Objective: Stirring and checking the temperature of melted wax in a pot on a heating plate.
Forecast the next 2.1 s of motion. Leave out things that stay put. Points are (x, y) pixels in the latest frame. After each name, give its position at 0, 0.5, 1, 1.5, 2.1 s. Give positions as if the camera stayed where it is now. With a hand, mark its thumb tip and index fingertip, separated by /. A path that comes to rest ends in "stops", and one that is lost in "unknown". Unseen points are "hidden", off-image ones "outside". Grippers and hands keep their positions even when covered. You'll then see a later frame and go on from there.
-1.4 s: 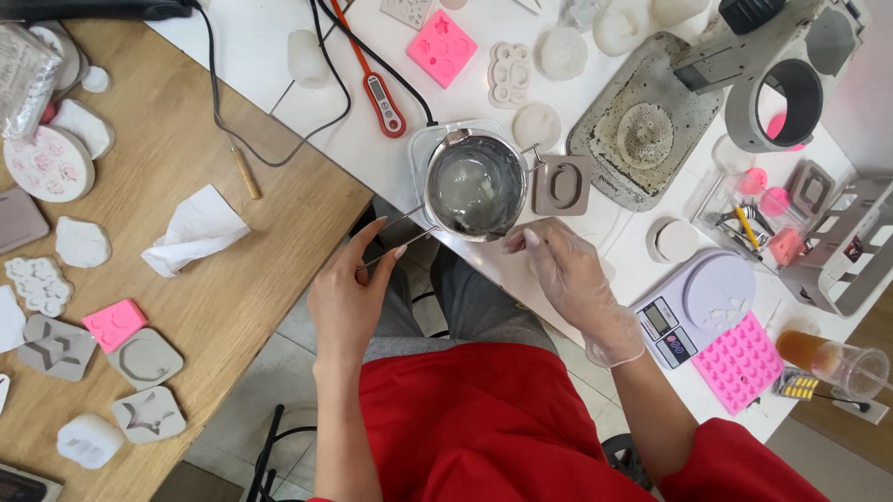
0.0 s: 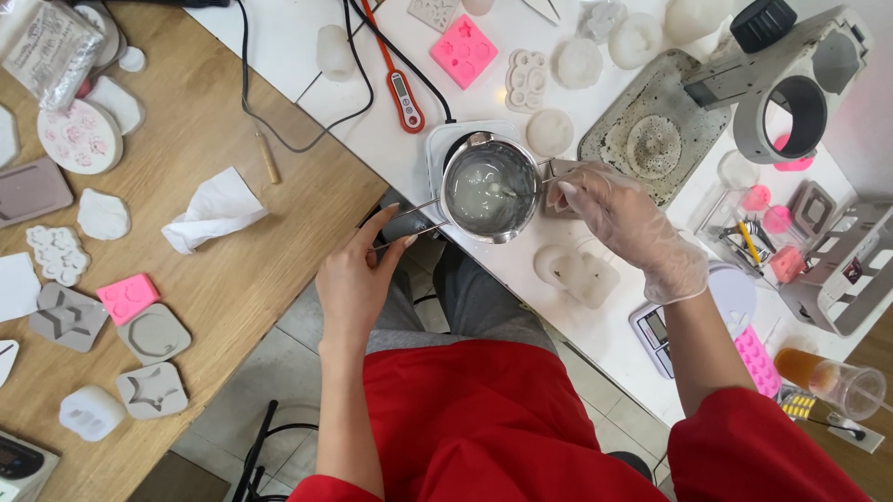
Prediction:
thin metal stirring spoon: (532, 185) (526, 213) (531, 193) (532, 193) (526, 205)
right hand: (562, 191)/(562, 206) (559, 199)/(562, 219) (565, 182)/(565, 205) (564, 183)/(558, 206) (544, 170)/(550, 208)

